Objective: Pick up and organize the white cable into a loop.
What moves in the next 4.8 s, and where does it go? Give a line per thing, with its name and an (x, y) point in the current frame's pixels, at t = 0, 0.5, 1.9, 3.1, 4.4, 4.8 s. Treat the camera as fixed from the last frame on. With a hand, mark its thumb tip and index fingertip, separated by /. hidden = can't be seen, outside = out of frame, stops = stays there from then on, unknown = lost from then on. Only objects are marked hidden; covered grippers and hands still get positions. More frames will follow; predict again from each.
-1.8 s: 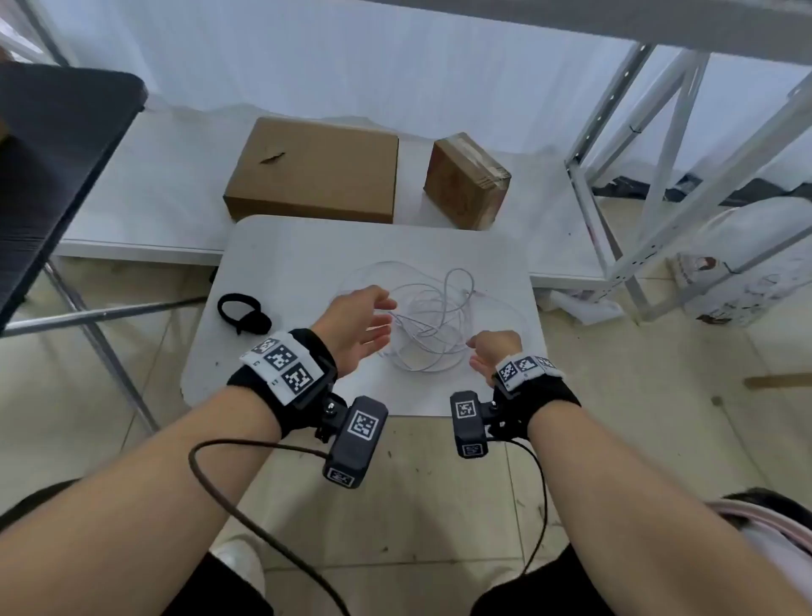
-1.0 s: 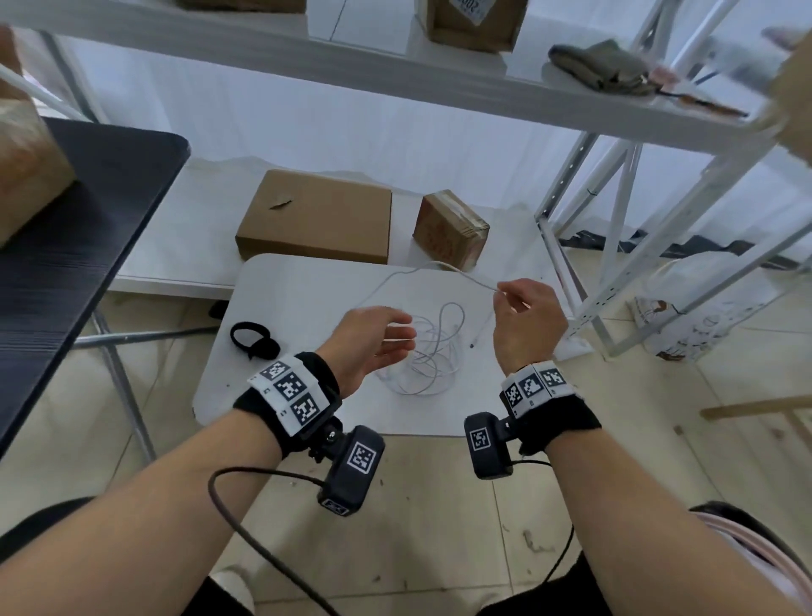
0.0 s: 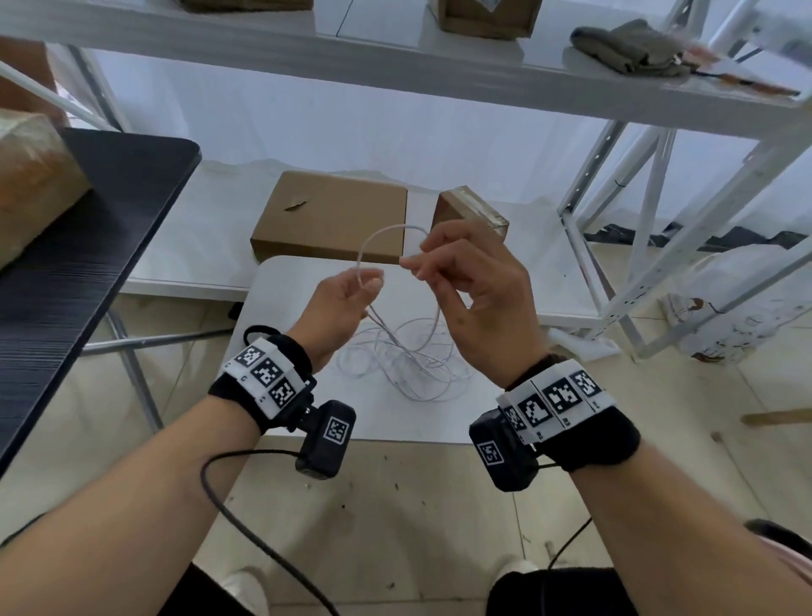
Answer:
white cable: (406, 338) (433, 346) (386, 311) (426, 347) (417, 342) (418, 341)
left hand: (375, 277)/(383, 272) (385, 245)/(410, 273) (394, 268)/(413, 273) (406, 248)/(387, 285) (375, 232)/(398, 283) (390, 243)/(387, 282)
right hand: (437, 268)/(427, 275) (487, 261)/(489, 248) (392, 333)/(388, 355) (435, 287)/(436, 282) (450, 265)/(433, 292) (448, 262)/(426, 288)

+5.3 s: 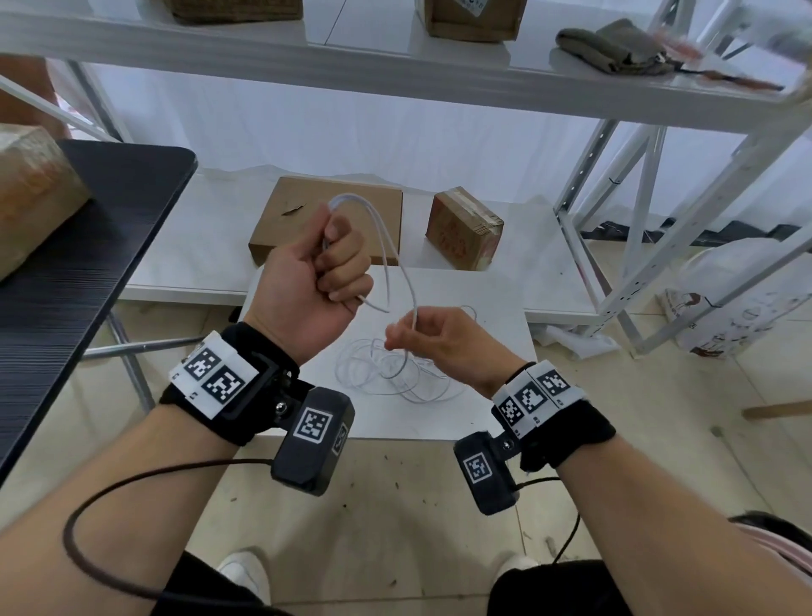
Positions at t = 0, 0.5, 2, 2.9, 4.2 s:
white cable: (396, 328) (401, 332) (377, 328) (415, 347) (393, 303)
left hand: (333, 208)/(333, 242) (334, 208)/(347, 240) (377, 258)/(370, 286) (392, 254)/(381, 289) (319, 194)/(332, 238)
right hand: (386, 324)/(393, 341) (441, 284)/(439, 289) (385, 347)/(386, 332) (433, 276)/(429, 298) (413, 322)/(411, 351)

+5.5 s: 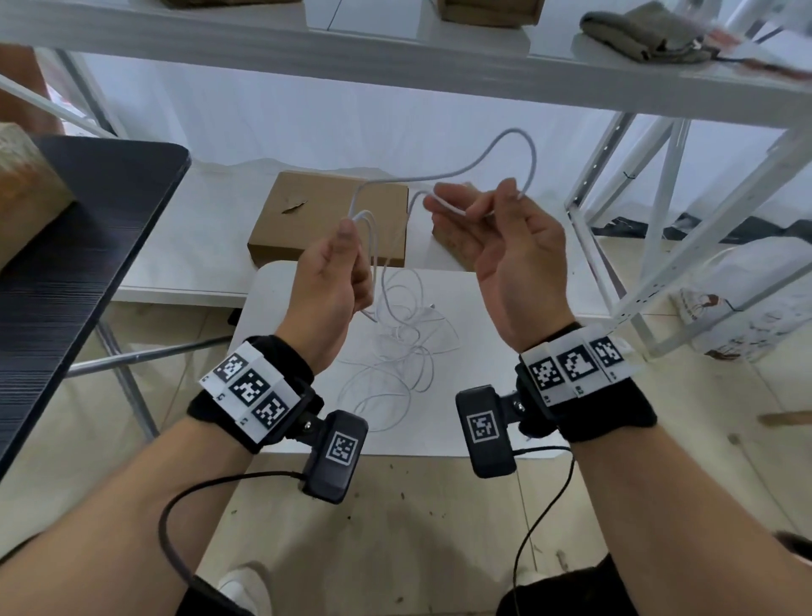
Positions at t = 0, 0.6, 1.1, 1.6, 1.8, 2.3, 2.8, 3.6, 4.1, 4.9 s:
white cable: (396, 305) (404, 311) (397, 320) (400, 313) (402, 313) (392, 299) (394, 298) (394, 304) (377, 289) (362, 303)
left hand: (347, 220)/(352, 261) (402, 264)/(392, 279) (337, 222)/(332, 268) (342, 213)/(324, 259) (351, 216)/(335, 263) (311, 194)/(308, 250) (333, 189)/(337, 252) (331, 172)/(348, 241) (257, 127)/(284, 207) (299, 159)/(340, 211)
right hand: (506, 188)/(469, 222) (544, 160)/(510, 182) (557, 213)/(529, 227) (439, 308)/(458, 247) (436, 299)/(451, 232) (444, 259)/(438, 261) (425, 278)/(410, 283) (423, 281)/(377, 322) (427, 335)/(414, 330) (406, 327)/(406, 341)

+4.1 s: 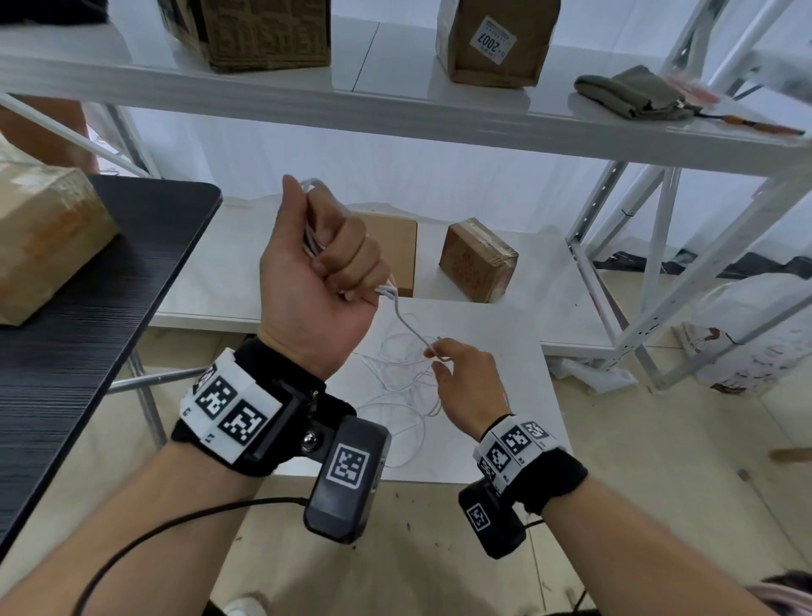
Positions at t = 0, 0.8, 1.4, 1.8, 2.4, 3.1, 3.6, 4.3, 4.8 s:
white cable: (393, 318) (380, 330) (393, 339) (443, 366) (435, 360) (441, 367) (431, 350) (442, 349) (439, 343)
left hand: (302, 181)/(323, 248) (335, 207)/(367, 250) (426, 290)/(413, 335) (459, 303)/(429, 358) (415, 268)/(435, 296) (425, 279)/(445, 323) (394, 277)/(414, 297) (402, 274)/(426, 295) (393, 271)/(413, 296)
right hand: (437, 361)/(424, 356) (418, 353)/(418, 367) (408, 350)/(415, 342) (440, 338)/(437, 296) (491, 268)/(478, 314) (483, 274)/(479, 316) (479, 280)/(453, 306) (495, 275)/(470, 308) (488, 276)/(472, 307)

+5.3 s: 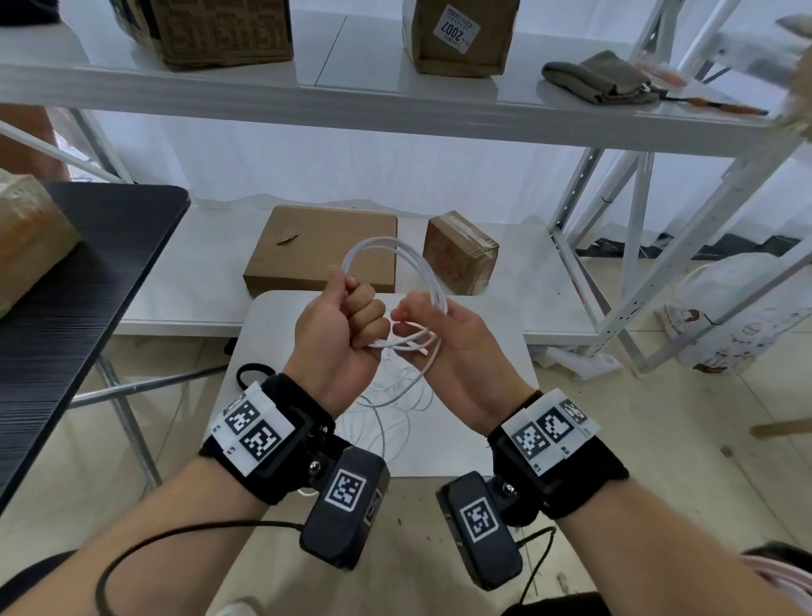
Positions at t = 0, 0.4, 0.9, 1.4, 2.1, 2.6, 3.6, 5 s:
white cable: (398, 328) (377, 308) (395, 305) (408, 303) (402, 359) (418, 354) (416, 359) (416, 361)
left hand: (333, 266)/(353, 289) (313, 271)/(337, 294) (339, 265)/(367, 285) (380, 277)/(390, 298) (377, 265)/(374, 315) (377, 274)/(374, 317) (388, 271)/(401, 315) (408, 291)/(405, 296)
right hand: (409, 295)/(405, 308) (366, 350)/(392, 311) (381, 335)/(413, 304) (428, 303)/(434, 299) (424, 329)/(425, 316) (443, 295)/(435, 286) (444, 277)/(417, 282) (449, 277)/(427, 308)

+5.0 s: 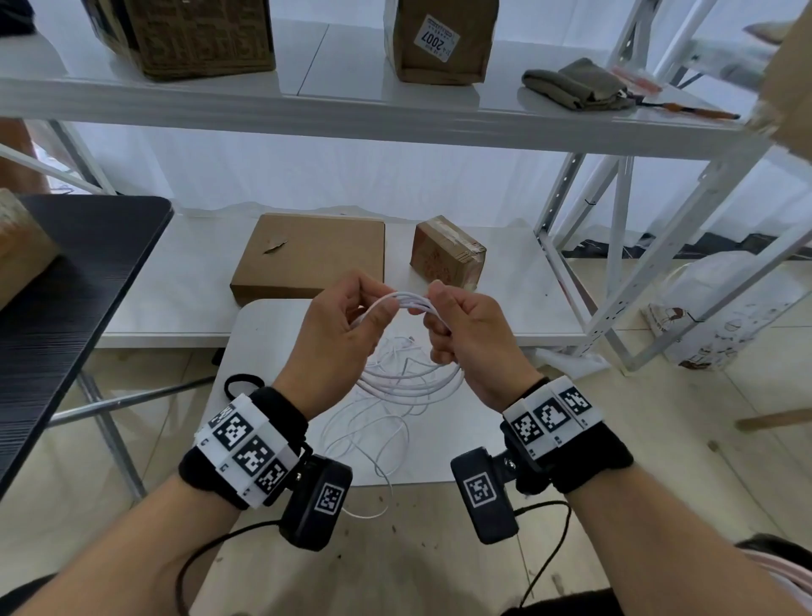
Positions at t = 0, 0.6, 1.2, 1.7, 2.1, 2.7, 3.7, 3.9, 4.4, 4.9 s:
white cable: (403, 368) (391, 388) (390, 369) (389, 376) (398, 338) (412, 336) (394, 317) (392, 319) (329, 251) (320, 266)
left hand: (394, 298)/(392, 304) (390, 290)/(397, 340) (377, 279)/(385, 339) (380, 280)/(374, 338) (352, 242)/(343, 298) (340, 234)/(344, 300) (339, 238)/(334, 292) (345, 240)/(320, 297) (213, 176)/(222, 254) (254, 200)/(278, 243)
right hand: (435, 283)/(414, 315) (399, 306)/(398, 324) (406, 299)/(405, 317) (387, 303)/(392, 319) (456, 257)/(388, 291) (470, 301)/(422, 320) (452, 282)/(431, 279) (438, 289)/(418, 303) (407, 371)/(403, 372) (417, 311)/(417, 327)

